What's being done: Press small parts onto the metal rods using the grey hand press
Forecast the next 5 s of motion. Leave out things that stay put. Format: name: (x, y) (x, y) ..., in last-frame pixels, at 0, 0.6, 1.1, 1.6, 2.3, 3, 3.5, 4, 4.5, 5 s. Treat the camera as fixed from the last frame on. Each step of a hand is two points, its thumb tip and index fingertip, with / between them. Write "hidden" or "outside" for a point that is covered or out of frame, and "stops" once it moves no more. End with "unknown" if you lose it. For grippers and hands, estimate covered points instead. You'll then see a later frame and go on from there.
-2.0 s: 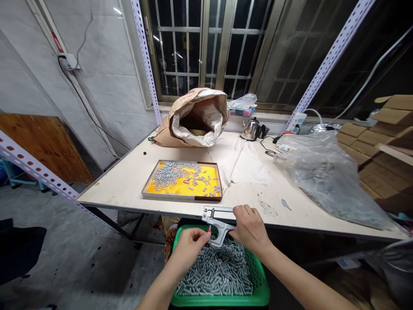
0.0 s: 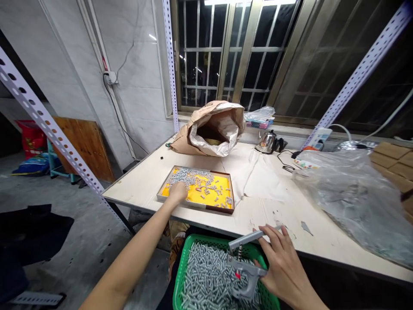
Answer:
grey hand press: (248, 268) (241, 240) (239, 246) (237, 239) (236, 240) (252, 249) (249, 243) (246, 240) (239, 237) (240, 239)
small metal rod: hidden (219, 231) (227, 256) (224, 248) (223, 248) hidden hidden hidden hidden hidden
left hand: (187, 191)/(189, 192) (221, 229)/(218, 232) (230, 257)/(226, 257) (225, 235)/(223, 231) (223, 245)/(219, 248) (186, 187)/(185, 186) (185, 189)/(186, 189) (186, 189)/(189, 189) (222, 230)/(219, 229) (218, 224)/(213, 226)
right hand: (260, 257)/(254, 235) (252, 237)/(253, 218) (250, 244)/(251, 219) (249, 236)/(251, 225) (253, 240)/(252, 221) (269, 249)/(268, 231) (263, 241)/(264, 225) (258, 237)/(259, 222) (255, 236)/(253, 217) (256, 238)/(253, 218)

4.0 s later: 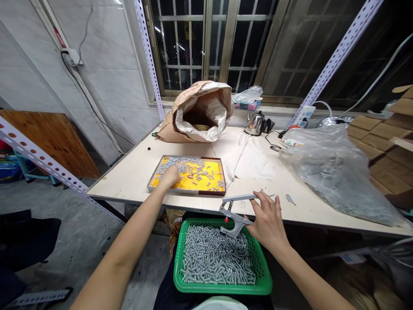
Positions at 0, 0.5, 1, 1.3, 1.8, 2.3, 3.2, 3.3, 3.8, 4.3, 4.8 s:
grey hand press: (237, 217) (231, 216) (232, 217) (233, 215) (237, 215) (236, 215) (231, 218) (231, 218) (230, 214) (228, 215) (241, 229)
left hand: (177, 178)/(180, 177) (214, 212)/(211, 211) (210, 207)/(205, 209) (199, 182)/(198, 182) (177, 169)/(179, 170) (178, 180)/(180, 177) (224, 229)/(219, 226) (224, 230)/(219, 228) (219, 215)/(220, 214) (222, 224)/(220, 229) (216, 236)/(214, 243)
right hand: (248, 213)/(249, 200) (245, 213)/(243, 196) (246, 214)/(243, 197) (248, 212)/(245, 197) (250, 210)/(250, 196) (248, 210)/(248, 196) (244, 217)/(244, 195) (243, 218)/(243, 196) (241, 210)/(242, 198) (236, 211)/(241, 207) (254, 227)/(254, 211)

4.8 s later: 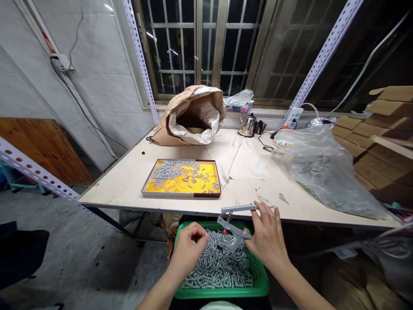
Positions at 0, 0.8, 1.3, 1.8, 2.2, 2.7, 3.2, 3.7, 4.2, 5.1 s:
grey hand press: (236, 230) (236, 222) (228, 221) (228, 224) (229, 224) (227, 216) (224, 224) (240, 233) (230, 223) (218, 227)
small metal rod: hidden hidden hidden hidden hidden hidden hidden hidden (189, 198) (208, 238)
left hand: (210, 238)/(209, 245) (193, 191)/(193, 194) (219, 224)/(215, 229) (216, 231)/(213, 234) (220, 235)/(219, 235) (210, 215)/(213, 220) (216, 231)/(213, 238) (175, 194)/(178, 191) (189, 200)/(189, 199) (210, 240)/(206, 215)
right hand: (248, 227)/(248, 211) (249, 220)/(249, 202) (239, 219)/(240, 198) (241, 225)/(240, 200) (242, 224)/(241, 199) (237, 216)/(237, 214) (233, 214)/(235, 206) (246, 226)/(249, 215) (237, 216)/(239, 203) (226, 218)/(229, 203)

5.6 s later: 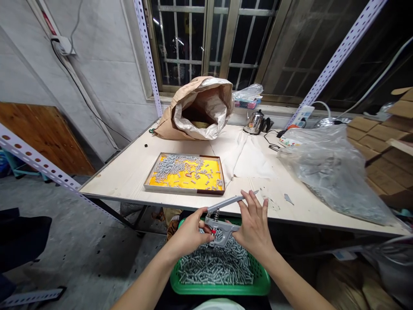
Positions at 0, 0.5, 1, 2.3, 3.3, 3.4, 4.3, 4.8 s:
grey hand press: (223, 226) (222, 226) (219, 222) (235, 217) (226, 218) (227, 215) (239, 231) (239, 221)
small metal rod: hidden hidden hidden (201, 197) (215, 228) (218, 224) hidden hidden
right hand: (230, 217)/(236, 200) (231, 216)/(234, 203) (231, 218)/(231, 215) (244, 214)/(249, 198) (238, 215)/(240, 210) (239, 216)/(240, 215) (250, 224)/(252, 210) (248, 216)/(252, 202)

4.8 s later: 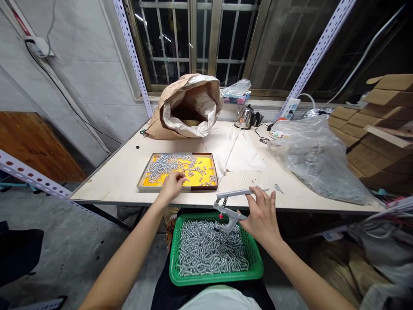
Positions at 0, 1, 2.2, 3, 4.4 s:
grey hand press: (232, 214) (224, 211) (217, 209) (235, 222) (222, 219)
left hand: (188, 182)/(188, 183) (212, 214)/(206, 197) (212, 220)/(210, 222) (159, 177)/(159, 177) (217, 237)/(216, 231)
right hand: (240, 208)/(243, 194) (233, 206)/(234, 188) (226, 205)/(230, 199) (248, 217)/(248, 203) (233, 213)/(232, 196)

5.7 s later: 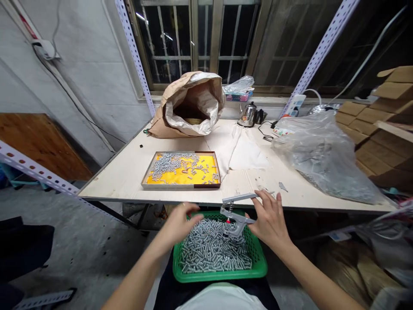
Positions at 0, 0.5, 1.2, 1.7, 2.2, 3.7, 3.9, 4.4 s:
grey hand press: (238, 218) (238, 215) (224, 209) (224, 212) (221, 204) (237, 229) (241, 227) (234, 224)
left hand: (196, 211)/(196, 208) (162, 177)/(165, 175) (216, 217)/(211, 217) (217, 224)/(212, 222) (208, 210)/(210, 215) (174, 167)/(173, 167) (162, 168)/(162, 169) (170, 179)/(171, 178)
right hand: (249, 210)/(250, 198) (246, 207)/(248, 195) (236, 204)/(236, 186) (235, 207)/(235, 188) (231, 204)/(233, 200) (248, 221)/(249, 209) (249, 220)/(250, 208) (244, 214)/(245, 202)

